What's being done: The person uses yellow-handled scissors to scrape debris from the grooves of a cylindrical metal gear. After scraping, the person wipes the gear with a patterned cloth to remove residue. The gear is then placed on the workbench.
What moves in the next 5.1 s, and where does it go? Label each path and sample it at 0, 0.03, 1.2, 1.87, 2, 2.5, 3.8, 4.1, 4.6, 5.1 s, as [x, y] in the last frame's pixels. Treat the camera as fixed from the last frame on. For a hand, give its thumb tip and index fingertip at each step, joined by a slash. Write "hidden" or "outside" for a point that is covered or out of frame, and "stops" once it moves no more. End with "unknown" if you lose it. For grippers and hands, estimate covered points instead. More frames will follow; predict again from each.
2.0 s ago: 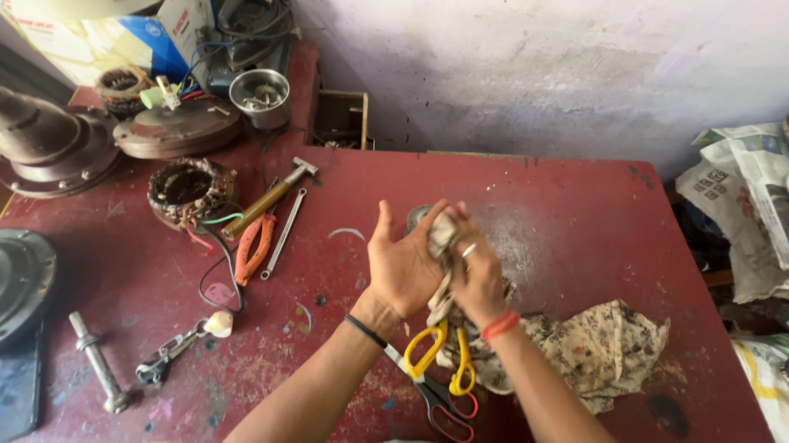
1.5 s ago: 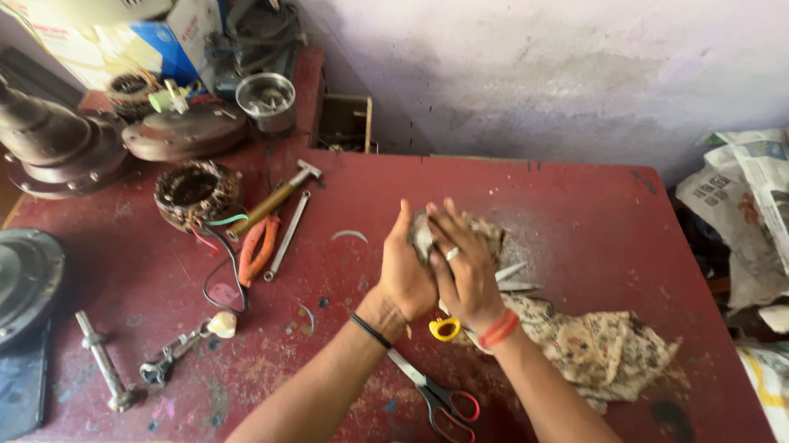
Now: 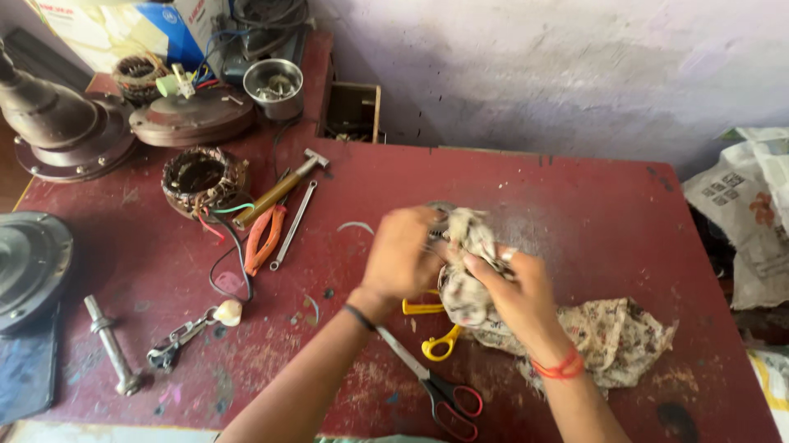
floral patterned cloth: [561, 330] [567, 335] [536, 294] stops
cylindrical metal gear: [439, 219] [439, 219] [439, 219] [439, 219] [439, 219] [439, 219] [430, 217] [435, 219] [421, 226] [415, 228]
left hand: [438, 249]/[435, 220] [412, 236]/[409, 207] [377, 193]/[371, 188] [380, 203]/[374, 195] [397, 211]/[392, 200] [415, 221]/[401, 206] [414, 234]/[413, 202] [433, 242]/[410, 199] [419, 255]/[415, 207] [414, 258]/[406, 211]
right hand: [479, 264]/[483, 266] [488, 263]/[499, 256] outside outside [766, 340]/[766, 341] [479, 234]/[473, 230] [444, 237]/[451, 216] [437, 238]/[454, 226] [434, 254]/[446, 194] [430, 253]/[403, 196]

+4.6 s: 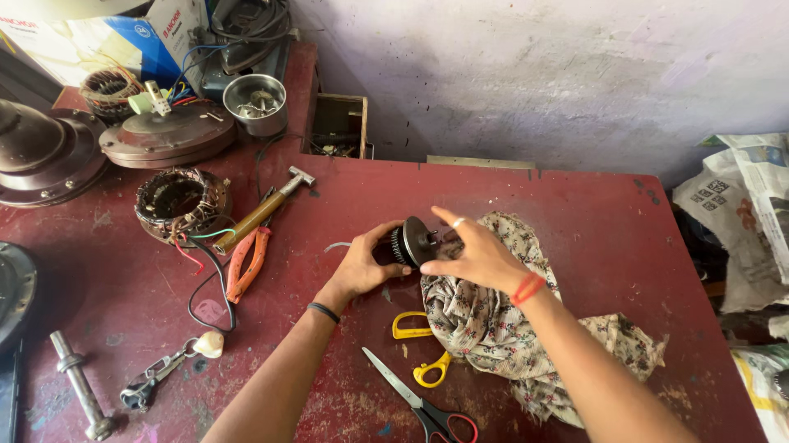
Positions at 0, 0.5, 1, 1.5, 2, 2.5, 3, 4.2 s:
floral patterned cloth: [512, 322] [512, 322] [512, 322] [512, 322] [512, 322] [512, 322] [542, 327] [519, 326]
yellow-handled scissors: [428, 342] [428, 342] [428, 342] [428, 342] [428, 342] [428, 342] [428, 342] [501, 409]
left hand: [409, 274]/[404, 223] [404, 276]/[395, 226] [405, 276]/[396, 225] [406, 276]/[395, 226] [410, 273]/[393, 213] [396, 257]/[404, 223] [412, 278]/[399, 225] [508, 398]/[449, 385]
right hand: [425, 273]/[437, 210] [421, 274]/[392, 214] [400, 254]/[412, 220] [411, 210]/[453, 237] [429, 239]/[425, 232] [427, 249]/[426, 251] [472, 288]/[465, 277] [495, 307]/[506, 296]

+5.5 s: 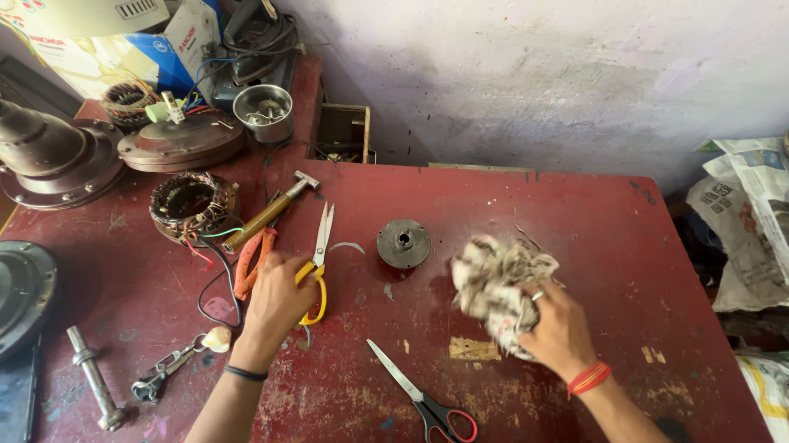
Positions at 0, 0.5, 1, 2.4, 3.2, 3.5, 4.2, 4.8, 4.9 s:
floral patterned cloth: [502, 289] [470, 287] [430, 158] [581, 177] [511, 162] [581, 131] [430, 246] [479, 164] [541, 160]
cylindrical metal gear: [403, 244] [404, 233] [407, 248] [417, 257] [357, 164] [421, 216] hidden hidden hidden
left hand: [311, 277]/[306, 252] [420, 258]/[384, 202] [416, 271]/[393, 214] [424, 290]/[412, 220] [387, 189]/[349, 143] [432, 243]/[404, 187] [398, 187]/[447, 200] [430, 175]/[496, 169] [391, 162]/[501, 156]
right hand: [510, 320]/[517, 289] [481, 332]/[448, 288] [438, 173]/[447, 152] [596, 178]/[610, 165] [504, 180]/[503, 180] [583, 132]/[600, 131] [442, 285]/[435, 242] [515, 138]/[493, 147] [553, 102]/[524, 115]

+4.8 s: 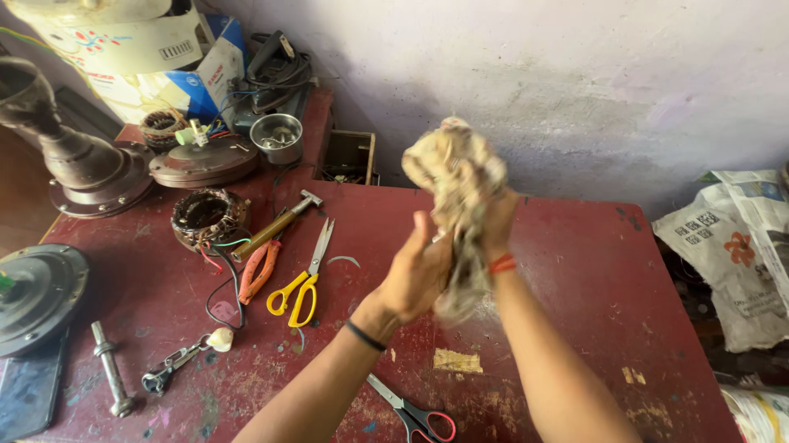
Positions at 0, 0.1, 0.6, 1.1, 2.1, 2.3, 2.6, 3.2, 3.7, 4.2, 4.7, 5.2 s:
floral patterned cloth: [459, 197] [516, 194] [468, 251] [466, 279] [456, 270] [474, 248] [510, 251] [553, 302] stops
left hand: [408, 206]/[472, 202] [373, 194]/[471, 191] [509, 276]/[478, 196] [476, 271]/[464, 261] [446, 228]/[488, 249] [488, 256]/[486, 232] [494, 359]/[513, 289] [439, 288]/[414, 240] [431, 298]/[411, 232] [430, 297]/[391, 230] [428, 287]/[407, 251] [424, 258]/[406, 253]
right hand: [492, 175]/[477, 182] [527, 144]/[505, 154] [475, 220]/[455, 207] [495, 248]/[455, 243] [450, 258]/[458, 232] [463, 239]/[467, 230] [513, 210]/[507, 219] [455, 270]/[460, 262] [447, 273]/[455, 264] [444, 319]/[446, 335] [436, 317]/[441, 286] [402, 276]/[443, 237]

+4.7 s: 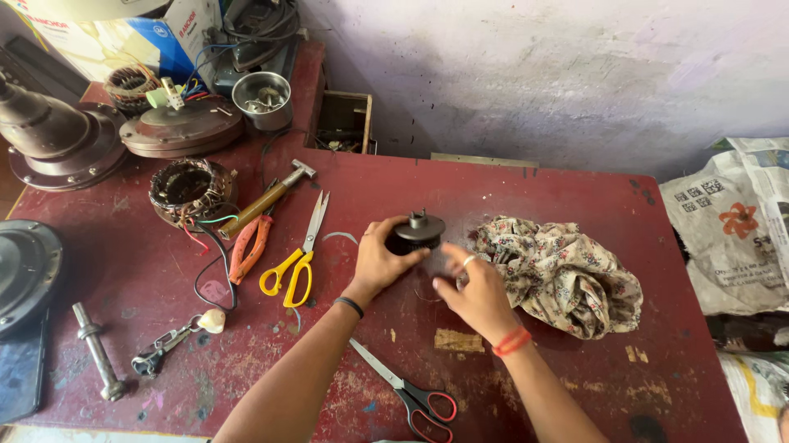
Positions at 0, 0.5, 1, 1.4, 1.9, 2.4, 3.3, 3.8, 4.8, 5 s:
cylindrical metal gear: [417, 233] [416, 223] [454, 198] [434, 228] [431, 229] [429, 231] [427, 231] [407, 225] [408, 220] [398, 220]
left hand: [426, 253]/[404, 217] [421, 223]/[403, 218] [411, 204]/[398, 202] [419, 207]/[436, 210] [419, 203]/[424, 203] [430, 209]/[405, 192] [424, 205]/[407, 193] [371, 191]/[432, 196] [380, 188]/[422, 192] [367, 192]/[412, 189]
right hand: [434, 284]/[439, 253] [399, 242]/[442, 201] [426, 224]/[462, 178] [436, 264]/[452, 206] [481, 199]/[460, 226] [431, 254]/[446, 210] [427, 249]/[441, 208] [480, 216]/[454, 251] [434, 237]/[448, 213] [448, 253]/[462, 228]

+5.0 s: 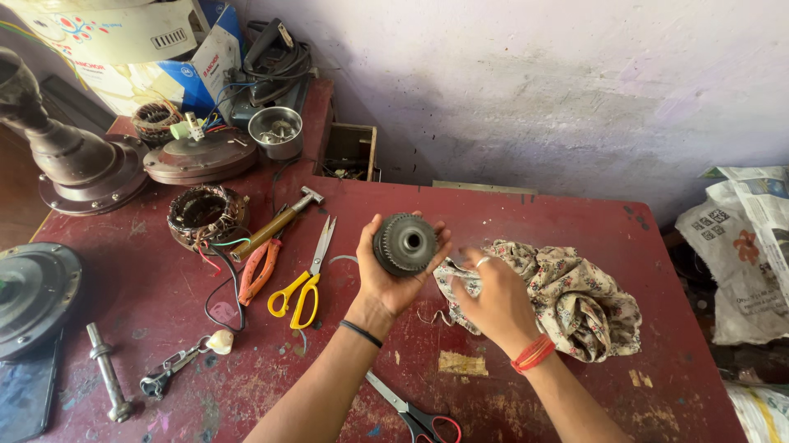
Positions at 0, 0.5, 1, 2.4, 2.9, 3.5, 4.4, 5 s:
floral patterned cloth: [561, 298] [559, 301] [543, 303] [533, 307] stops
cylindrical metal gear: [406, 244] [412, 251] [410, 253] [427, 263] [422, 261] [424, 265] [427, 266] [419, 267]
left hand: [376, 218]/[418, 216] [386, 228]/[421, 223] [380, 234]/[411, 228] [420, 240]/[414, 229] [411, 232]/[408, 231] [417, 235]/[411, 234] [422, 239]/[410, 236] [411, 235]/[423, 248]
right hand: [452, 278]/[466, 255] [463, 277]/[460, 263] [459, 264]/[449, 268] [431, 279]/[440, 251] [459, 254]/[443, 269] [428, 293]/[439, 247] [433, 270]/[439, 263] [450, 257]/[446, 268]

